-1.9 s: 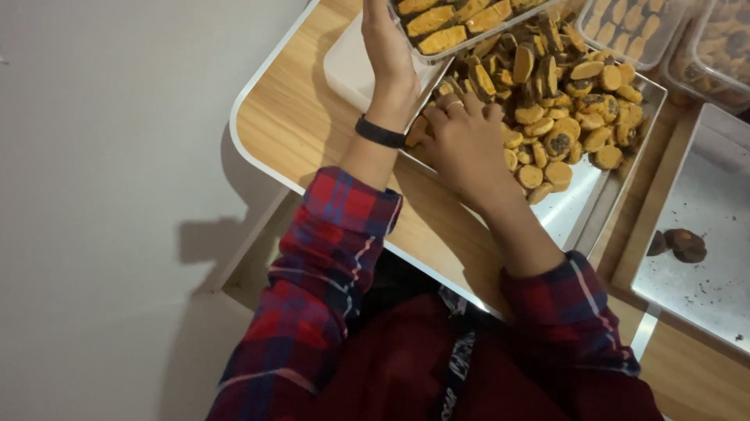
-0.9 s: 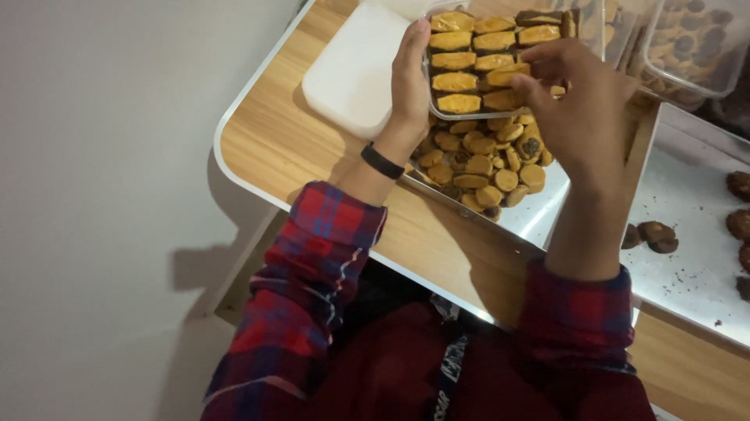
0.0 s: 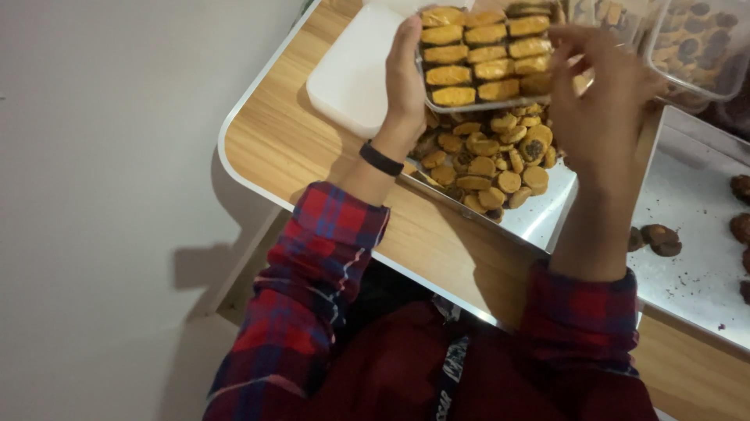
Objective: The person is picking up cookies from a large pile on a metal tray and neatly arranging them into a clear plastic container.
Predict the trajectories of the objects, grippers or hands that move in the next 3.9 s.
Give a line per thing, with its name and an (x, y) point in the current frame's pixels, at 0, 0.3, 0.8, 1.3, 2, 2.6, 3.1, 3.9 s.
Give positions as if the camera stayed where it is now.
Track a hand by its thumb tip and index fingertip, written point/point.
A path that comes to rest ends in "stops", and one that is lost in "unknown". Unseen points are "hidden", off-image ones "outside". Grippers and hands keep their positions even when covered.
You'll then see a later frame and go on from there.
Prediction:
clear plastic container of cookies: (498, 50) (452, 20) (454, 21) (452, 19) (527, 76) (535, 86) (533, 86) (478, 32)
yellow chocolate sandwich cookie: hidden hidden hidden hidden (532, 74) (518, 85) (516, 86) (464, 23)
left hand: (409, 33)/(432, 17) (360, 27)/(356, 1) (358, 22)/outside (357, 19)/outside (446, 35)/(470, 20) (456, 36)/(485, 30) (456, 36)/(483, 31) (380, 22)/outside
right hand: (561, 58)/(550, 37) (546, 62)/(533, 59) (450, 102)/(468, 98) (465, 97)/(476, 96) (543, 78)/(542, 71) (535, 86)/(527, 80) (535, 91)/(522, 78) (588, 45)/(580, 34)

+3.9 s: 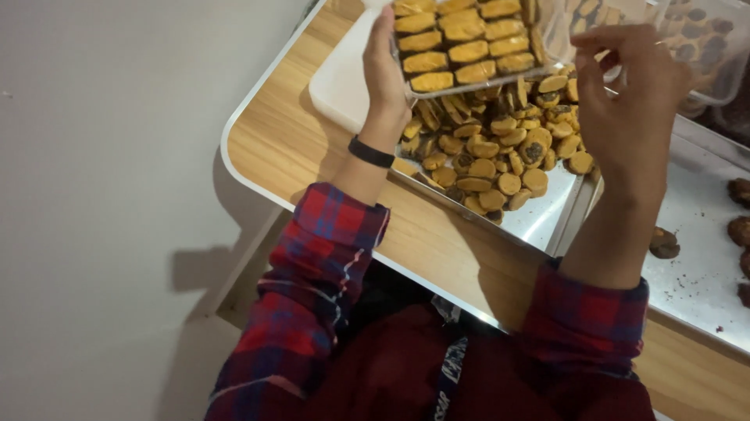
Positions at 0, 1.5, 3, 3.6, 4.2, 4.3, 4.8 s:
clear plastic container of cookies: (478, 39) (537, 115) (441, 19) (452, 23) (490, 43) (508, 55) (546, 107)
yellow chocolate sandwich cookie: hidden hidden hidden hidden (512, 101) (546, 84) (550, 65)
left hand: (382, 28)/(395, 5) (473, 60)/(502, 52) (353, 22)/outside (360, 18)/outside (401, 29)/(420, 1) (419, 33)/(439, 9) (476, 69)/(499, 57)
right hand: (587, 52)/(578, 41) (565, 91)/(563, 79) (438, 127)/(434, 100) (434, 136)/(429, 122) (513, 101)/(538, 90) (544, 74)/(577, 78) (571, 54)/(579, 55)

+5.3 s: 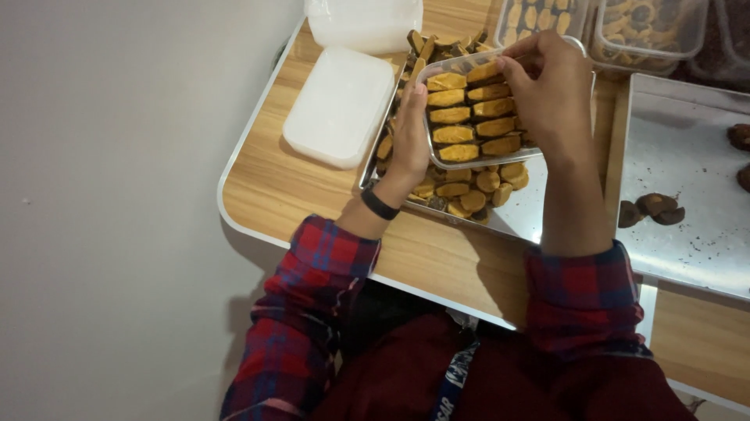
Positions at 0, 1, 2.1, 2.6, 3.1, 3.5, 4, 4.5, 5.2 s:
clear plastic container of cookies: (502, 104) (426, 59) (380, 44) (392, 48) (419, 62) (475, 102) (475, 100) (461, 83) (404, 54)
yellow chocolate sandwich cookie: (485, 72) (402, 32) (353, 23) (366, 24) (399, 30) (463, 71) (464, 69) (445, 51) hidden
yellow chocolate sandwich cookie: hidden hidden hidden hidden (500, 91) (513, 52) (508, 66) (487, 43) (417, 2)
left hand: (420, 85)/(446, 70) (342, 65)/(366, 49) (305, 66)/(323, 51) (313, 62)/(333, 47) (336, 57)/(365, 44) (399, 69)/(423, 63) (397, 69)/(422, 60) (374, 61)/(402, 53) (318, 54)/(343, 41)
right hand: (501, 57)/(506, 57) (567, 27)/(564, 17) (467, 124)/(479, 108) (446, 150)/(463, 135) (502, 93)/(502, 83) (523, 55)/(524, 44) (523, 71)/(517, 67) (555, 32)/(558, 16) (480, 118)/(462, 109)

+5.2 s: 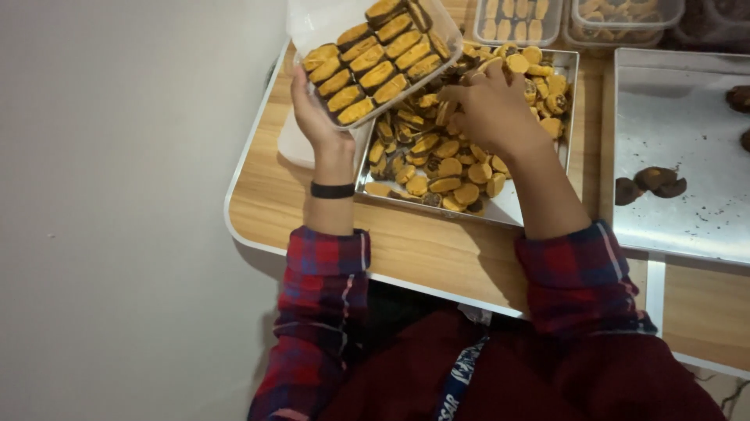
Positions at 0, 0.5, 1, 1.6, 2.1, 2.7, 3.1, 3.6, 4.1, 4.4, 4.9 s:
clear plastic container of cookies: (379, 58) (390, 61) (397, 62) (439, 82) (444, 87) (441, 82) (424, 71) (359, 55) (366, 58) (375, 59) (404, 59)
yellow chocolate sandwich cookie: (384, 8) (397, 13) (405, 16) (461, 41) hidden hidden hidden hidden hidden hidden hidden
yellow chocolate sandwich cookie: hidden hidden (496, 74) (487, 47) (469, 48) (466, 44) (442, 29) hidden hidden hidden hidden
yellow chocolate sandwich cookie: hidden hidden hidden hidden hidden hidden hidden hidden hidden (448, 115) (450, 58)
left hand: (297, 69)/(320, 54) (307, 67)/(335, 49) (311, 66)/(336, 53) (358, 71)/(382, 60) (366, 72)/(390, 60) (362, 71)/(388, 61) (341, 70)/(371, 60) (280, 74)/(302, 58) (286, 73)/(309, 60) (295, 71)/(316, 58) (322, 68)/(346, 53)
right hand: (461, 111)/(444, 105) (467, 121)/(452, 119) (516, 75)/(504, 79) (496, 65)/(483, 50) (492, 63)/(483, 56) (484, 57)/(482, 59) (515, 31)/(510, 12) (470, 102)/(447, 85) (450, 116)/(448, 102) (452, 114)/(447, 113) (462, 66)/(470, 48)

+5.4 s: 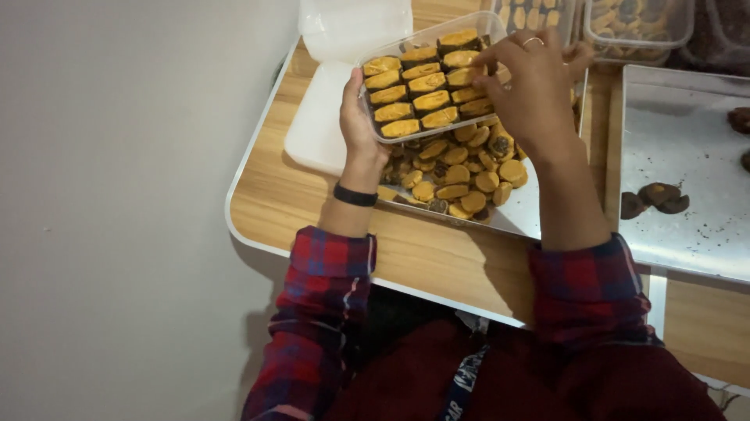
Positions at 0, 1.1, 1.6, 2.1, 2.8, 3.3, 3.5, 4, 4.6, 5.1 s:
clear plastic container of cookies: (438, 80) (439, 81) (438, 79) (438, 78) (441, 83) (418, 69) (398, 61) (404, 60) (418, 66) (418, 68)
yellow chocolate sandwich cookie: (462, 60) (462, 63) (460, 64) (462, 64) (467, 63) (438, 43) (413, 31) (419, 31) (438, 41) (437, 43)
left hand: (357, 70)/(385, 61) (357, 70)/(386, 61) (357, 69)/(386, 61) (357, 70)/(386, 62) (359, 70)/(387, 60) (336, 70)/(363, 61) (317, 70)/(343, 58) (321, 70)/(346, 57) (333, 71)/(355, 54) (333, 70)/(356, 57)
right hand: (482, 73)/(476, 70) (491, 74)/(477, 72) (483, 77)/(479, 71) (472, 87)/(480, 75) (469, 83)/(477, 84) (522, 39)/(512, 34) (528, 55)/(509, 49) (484, 99)/(504, 73) (502, 82)/(510, 80) (496, 103)/(506, 97)

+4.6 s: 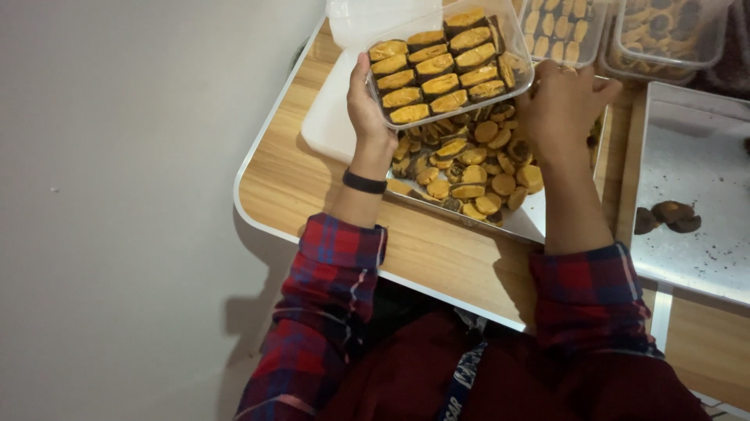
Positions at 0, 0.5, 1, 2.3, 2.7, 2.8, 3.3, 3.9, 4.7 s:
clear plastic container of cookies: (448, 62) (447, 64) (454, 66) (473, 77) (474, 80) (476, 80) (476, 84) (474, 81) (405, 44)
yellow chocolate sandwich cookie: (471, 39) (471, 40) (478, 44) (497, 57) (502, 61) (504, 60) (504, 64) (503, 62) (419, 17)
left hand: (362, 58)/(384, 43) (362, 57)/(386, 46) (366, 57)/(388, 43) (394, 64)/(412, 58) (397, 65)/(415, 57) (398, 66)/(415, 60) (398, 66)/(416, 60) (395, 64)/(414, 58) (326, 57)/(347, 47)
right hand: (527, 86)/(534, 86) (519, 108)/(530, 102) (527, 99)/(534, 102) (519, 73)/(539, 54) (525, 65)/(546, 45) (524, 64)/(544, 56) (522, 69)/(537, 53) (535, 70)/(543, 39) (491, 102)/(476, 68)

